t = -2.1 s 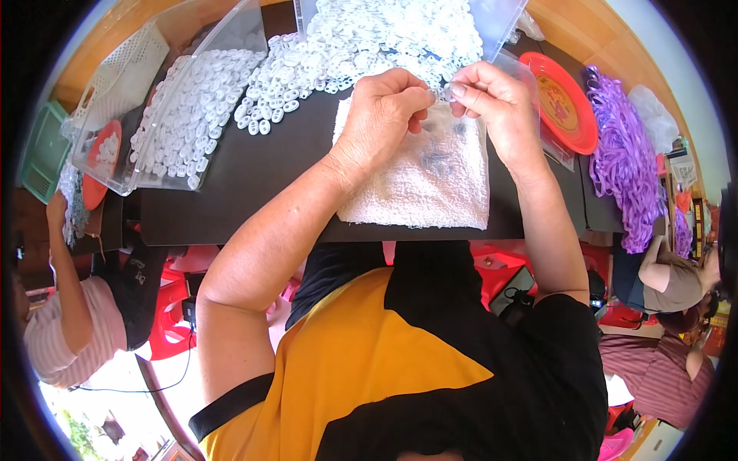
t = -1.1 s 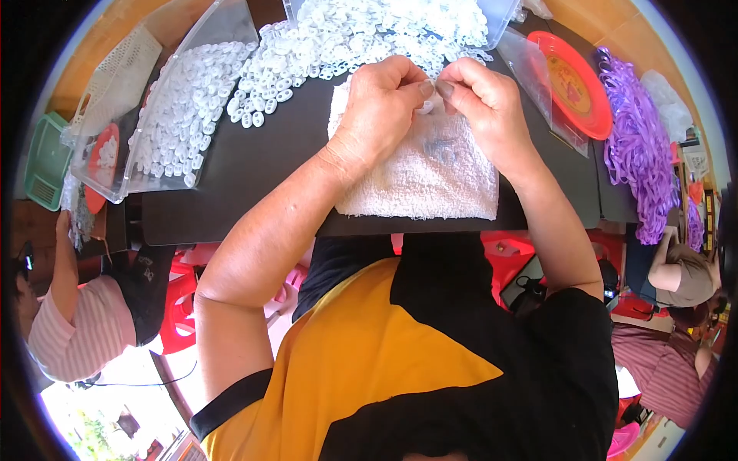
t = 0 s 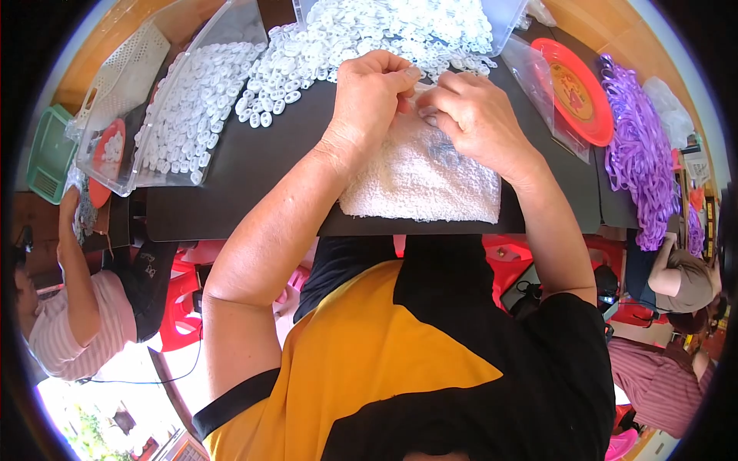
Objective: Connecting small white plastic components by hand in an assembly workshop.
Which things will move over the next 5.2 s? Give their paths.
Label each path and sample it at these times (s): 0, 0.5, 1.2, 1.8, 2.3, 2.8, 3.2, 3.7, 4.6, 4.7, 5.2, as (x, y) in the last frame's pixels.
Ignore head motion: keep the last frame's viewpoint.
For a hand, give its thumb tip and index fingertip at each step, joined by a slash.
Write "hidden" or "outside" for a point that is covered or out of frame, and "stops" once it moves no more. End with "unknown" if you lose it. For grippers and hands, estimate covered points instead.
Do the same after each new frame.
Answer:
white oval plastic component: (427, 113) hidden hidden hidden (452, 111) (462, 75) (459, 77) (459, 77) (452, 81) (450, 80) (457, 83)
left hand: (418, 73)/(416, 78) (418, 71)/(416, 77) (418, 71)/(414, 79) (417, 72)/(415, 82) (420, 76)/(419, 85) (433, 81)/(431, 90) (437, 84)/(436, 93) (440, 86)/(438, 94) stops
right hand: (438, 115)/(432, 109) (436, 111)/(438, 109) (450, 107)/(441, 103) (445, 102)/(439, 99) (465, 110)/(462, 105) (467, 72)/(460, 75) (464, 75)/(457, 78) (463, 75)/(459, 78) (457, 77)/(456, 87) (455, 79)/(455, 88) (463, 72)/(458, 86)

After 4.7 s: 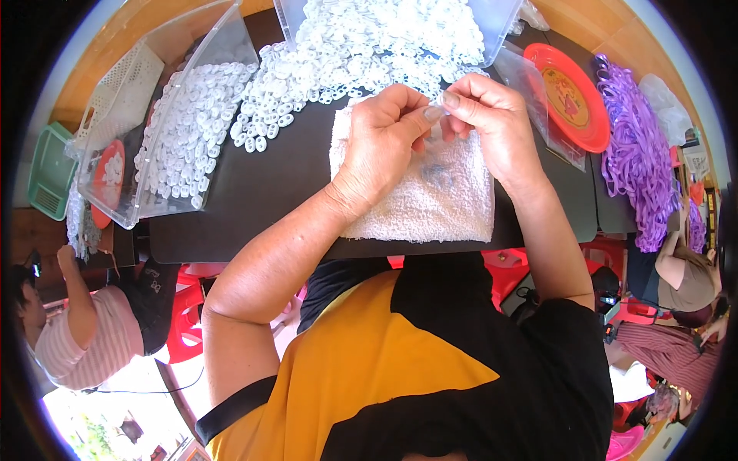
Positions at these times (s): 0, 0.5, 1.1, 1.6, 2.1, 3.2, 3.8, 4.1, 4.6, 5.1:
white oval plastic component: (439, 101) (446, 103) (441, 100) (433, 101) (441, 100) (439, 104) (439, 101) (475, 124) (506, 135) (506, 133)
right hand: (445, 99)/(446, 107) (453, 91)/(449, 105) (448, 92)/(442, 102) (435, 96)/(439, 107) (451, 89)/(447, 105) (446, 92)/(443, 110) (448, 95)/(445, 103) (480, 121)/(481, 126) (511, 137)/(517, 137) (510, 135)/(516, 136)

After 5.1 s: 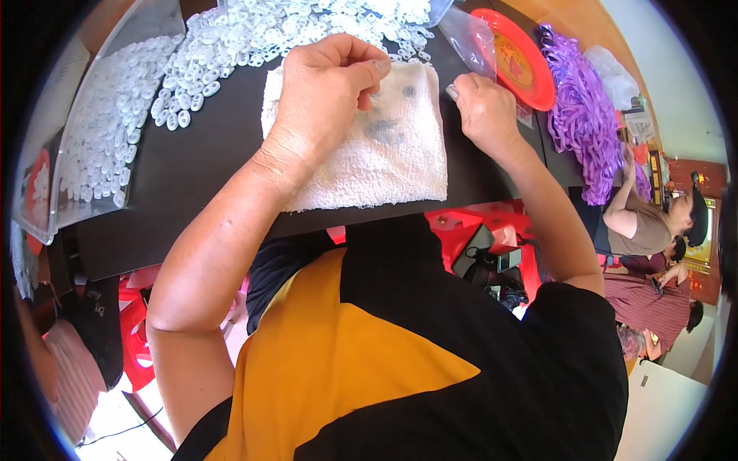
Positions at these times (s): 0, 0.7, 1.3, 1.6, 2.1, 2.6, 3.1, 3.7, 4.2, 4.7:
white oval plastic component: (451, 91) (449, 92) (407, 77) (398, 69) (385, 65) outside (170, 31) (219, 45) hidden hidden
left hand: (386, 67)/(388, 70) (383, 66)/(385, 66) (416, 97)/(420, 70) (412, 89)/(405, 59) (403, 82)/(387, 59) outside (152, 43)/(161, 17) (218, 64)/(195, 45) unknown
right hand: (455, 93)/(462, 94) (459, 95)/(463, 95) (416, 70)/(414, 88) (412, 55)/(408, 82) (398, 55)/(395, 75) (401, 50)/(404, 67) (395, 50)/(398, 69) (394, 54)/(395, 67) (391, 53)/(394, 67) (384, 57)/(389, 70)

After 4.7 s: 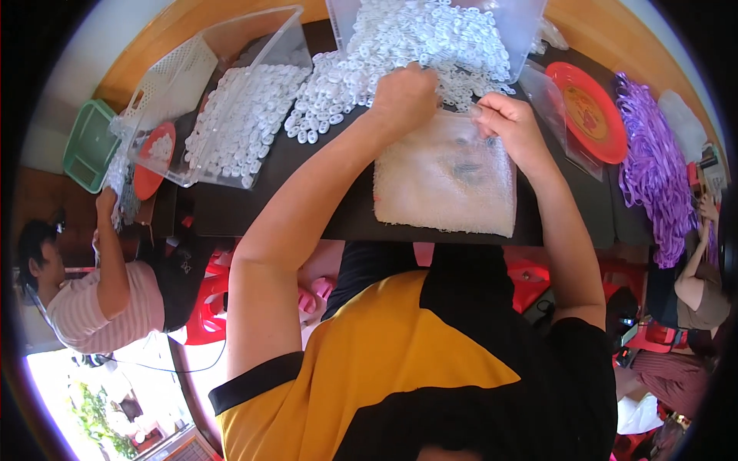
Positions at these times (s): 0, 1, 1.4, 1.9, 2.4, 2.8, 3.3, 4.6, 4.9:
small translucent plastic ring: hidden hidden (455, 95) (465, 109) (468, 112) (465, 111) (470, 108) (453, 107) (453, 108)
left hand: (432, 94)/(428, 84) (441, 94)/(437, 90) (446, 92)/(441, 93) (458, 101)/(463, 113) (460, 104)/(466, 117) (458, 104)/(462, 113) (461, 106)/(464, 114) (450, 109)/(446, 114) (451, 111)/(449, 115)
right hand: (472, 111)/(477, 122) (478, 100)/(484, 112) (480, 103)/(480, 102) (470, 118)/(468, 103) (472, 116)/(476, 109) (471, 122)/(472, 106) (473, 118)/(473, 101) (490, 136)/(491, 132) (490, 139)/(491, 135)

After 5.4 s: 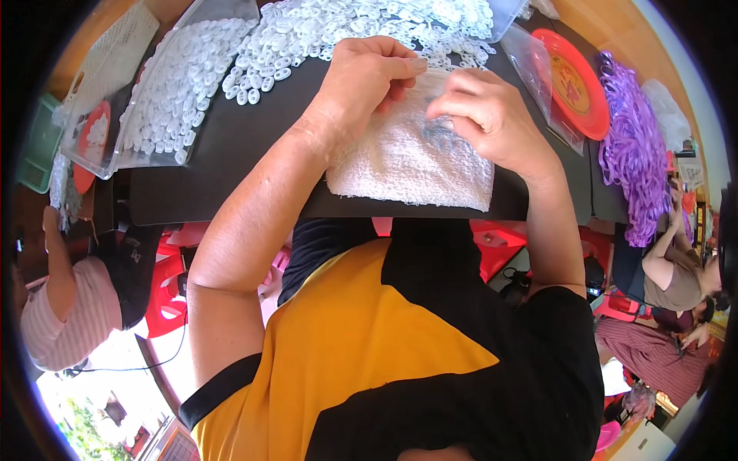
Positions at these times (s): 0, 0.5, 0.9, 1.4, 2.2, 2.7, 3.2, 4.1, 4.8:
right hand: (459, 117)/(444, 116) (460, 119)/(445, 119) (456, 115)/(452, 114) (464, 85)/(466, 77) (452, 57)/(436, 43) (451, 57)/(441, 44) (440, 61)/(433, 52) (440, 64)/(441, 61) (438, 56)/(438, 57)

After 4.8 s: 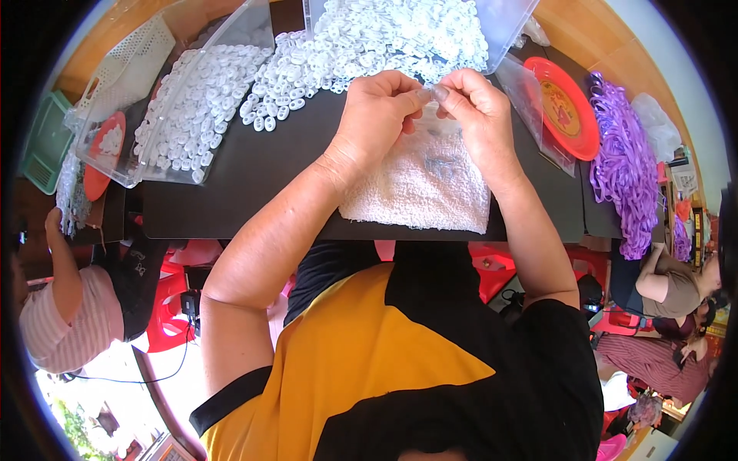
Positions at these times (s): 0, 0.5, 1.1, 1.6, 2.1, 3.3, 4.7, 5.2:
white oval plastic component: hidden hidden hidden hidden hidden (447, 116) (463, 119) (469, 118)
left hand: (428, 93)/(425, 101) (401, 73)/(402, 81) (404, 82)/(403, 88) (408, 86)/(407, 92) (406, 87)/(407, 94) unknown
right hand: (439, 91)/(439, 92) (469, 68)/(464, 72) (456, 80)/(457, 76) (469, 76)/(468, 70) (450, 71)/(446, 61) (465, 112)/(462, 107) (473, 115)/(471, 112) (482, 118)/(469, 111)

